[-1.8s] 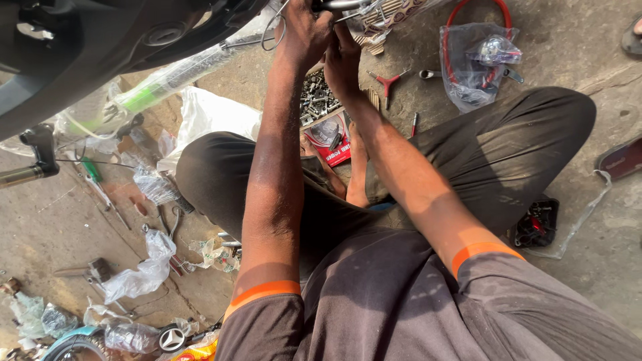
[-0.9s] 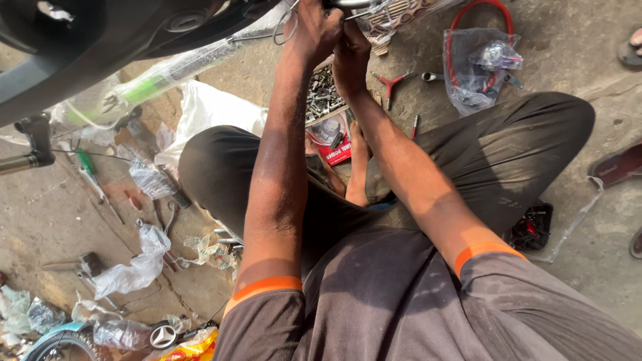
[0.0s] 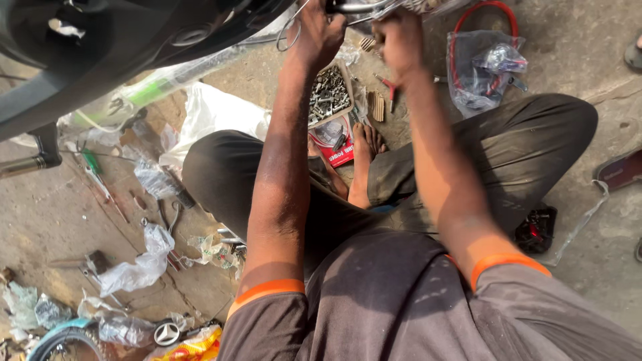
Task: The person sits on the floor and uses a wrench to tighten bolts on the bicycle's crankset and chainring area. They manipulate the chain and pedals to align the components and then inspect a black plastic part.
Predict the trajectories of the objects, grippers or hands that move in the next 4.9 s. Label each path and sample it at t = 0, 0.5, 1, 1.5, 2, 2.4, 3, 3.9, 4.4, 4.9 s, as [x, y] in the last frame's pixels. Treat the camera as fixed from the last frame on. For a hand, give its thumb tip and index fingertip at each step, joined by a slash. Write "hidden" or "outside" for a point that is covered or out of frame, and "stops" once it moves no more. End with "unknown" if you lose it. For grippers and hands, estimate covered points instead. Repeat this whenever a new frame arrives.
small metal wrench: [365, 30] [364, 30] [362, 31] [355, 33] [349, 39] [374, 36] [372, 35] [368, 32] hidden hidden
right hand: [376, 23]/[372, 26] [340, 38]/[339, 23] [372, 28]/[368, 25] [352, 30]/[347, 31] [347, 38]/[345, 41] [369, 34]/[363, 28] [350, 34]/[343, 32] [377, 28]/[372, 25] [343, 45]/[349, 22] [380, 37]/[383, 43]

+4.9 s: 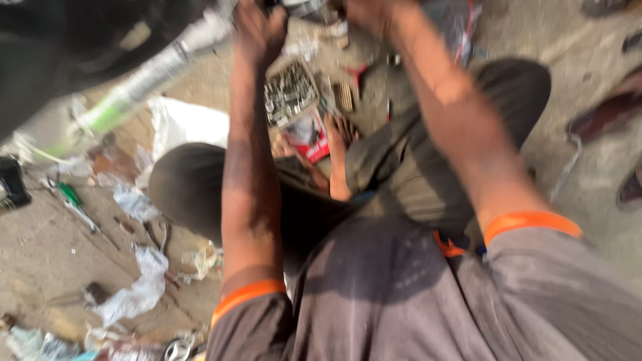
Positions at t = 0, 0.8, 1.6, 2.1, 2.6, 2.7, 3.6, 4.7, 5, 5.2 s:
small metal wrench: hidden [308, 18] [296, 18] [299, 21] [303, 17] [323, 8] [321, 10] [303, 25] [306, 26] [308, 22]
left hand: [281, 7]/outside [284, 5]/[284, 5] [284, 2]/[284, 2] [285, 1]/outside [285, 1]/outside [285, 3]/outside [287, 4]/outside [286, 4]/outside stops
right hand: [335, 16]/[340, 22] [304, 13]/[301, 15] [292, 16]/[285, 14] [303, 18]/[296, 26] [302, 5]/outside [311, 3]/[304, 1] [323, 11]/[317, 13] [299, 17]/[293, 21] [300, 22]/[300, 37] [295, 24]/[290, 33]

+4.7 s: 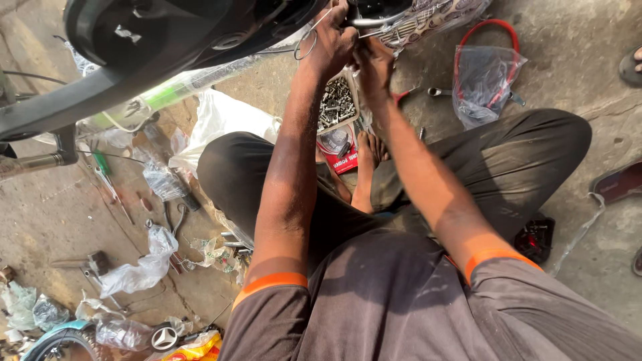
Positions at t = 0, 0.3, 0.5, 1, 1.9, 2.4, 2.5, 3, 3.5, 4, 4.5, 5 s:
small metal wrench: [357, 48] [360, 49] [362, 46] [365, 39] [377, 42] [353, 43] [348, 43] [340, 42] [351, 38] [355, 41] [364, 28] [373, 31]
left hand: [349, 27]/[347, 15] [352, 34]/[349, 19] [347, 31]/[346, 18] [345, 26]/[345, 15] [353, 36]/[353, 28] [353, 27]/[351, 17] [351, 29]/[349, 21] [338, 28]/[339, 20] [350, 23]/[345, 17] [350, 23]/[348, 10] stops
right hand: [355, 40]/[349, 43] [355, 45]/[352, 58] [351, 46]/[345, 53] [375, 30]/[368, 28] [386, 32]/[385, 38] [353, 46]/[347, 55] [354, 49]/[350, 49] [340, 44]/[339, 56] [346, 34]/[341, 28] [355, 39]/[351, 39] [361, 32]/[365, 45] [352, 43]/[348, 47]

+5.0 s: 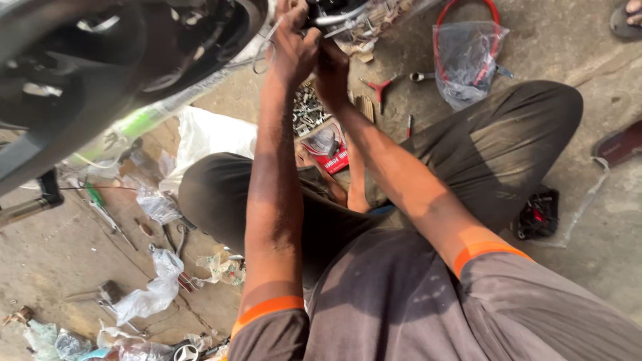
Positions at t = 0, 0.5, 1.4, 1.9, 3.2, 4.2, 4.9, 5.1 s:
small metal wrench: [336, 31] [345, 32] [324, 46] [338, 39] [317, 47] [312, 31] [319, 40] [322, 38]
left hand: [313, 29]/[306, 14] [312, 29]/[307, 16] [311, 31]/[308, 22] [306, 33]/[304, 27] [313, 36]/[307, 27] [296, 20]/[297, 13] [305, 18]/outside [309, 24]/outside
right hand: [314, 48]/[311, 51] [351, 21]/[347, 34] [326, 39]/[321, 38] [326, 26]/[316, 28] [317, 46]/[311, 44] [312, 30]/[305, 8] [317, 36]/[313, 43] [313, 44]/[309, 47]

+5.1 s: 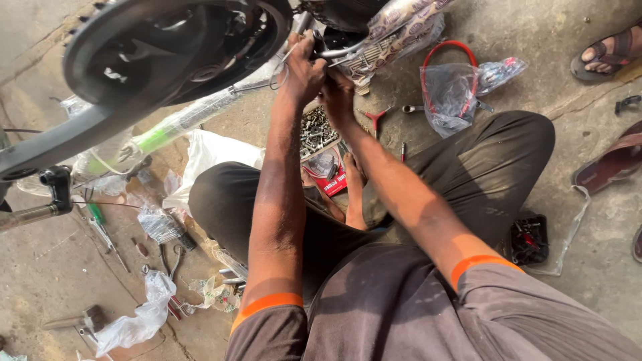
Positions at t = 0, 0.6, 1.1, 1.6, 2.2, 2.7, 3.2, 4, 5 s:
left hand: [318, 60]/[308, 33] [321, 58]/[317, 51] [317, 62]/[305, 35] [316, 61]/[303, 34] [311, 61]/[300, 46] [318, 62]/[305, 30] [316, 61]/[307, 46] [319, 66]/[311, 45] [321, 73]/[322, 64]
right hand: [319, 77]/[316, 79] [337, 67]/[329, 55] [327, 76]/[323, 76] [338, 72]/[332, 71] [325, 75]/[322, 80] [339, 61]/[336, 63] [325, 79]/[323, 83] [327, 73]/[321, 83] [337, 72]/[332, 70]

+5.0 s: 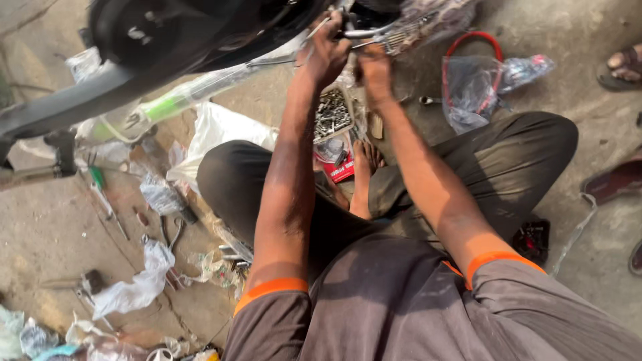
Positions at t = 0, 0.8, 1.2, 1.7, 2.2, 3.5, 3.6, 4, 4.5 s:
left hand: [342, 53]/[344, 44] [345, 45]/[339, 23] [340, 45]/[334, 21] [342, 40]/[334, 17] [341, 41]/[333, 13] [341, 38]/[329, 14] [339, 36]/[327, 8] [354, 38]/[338, 15] [367, 50]/[337, 16]
right hand: [360, 53]/[354, 51] [378, 54]/[376, 58] [337, 66]/[331, 58] [375, 51]/[371, 55] [340, 54]/[336, 54] [346, 54]/[344, 54] [345, 54]/[340, 61] [338, 62]/[334, 65] [373, 46]/[370, 57]

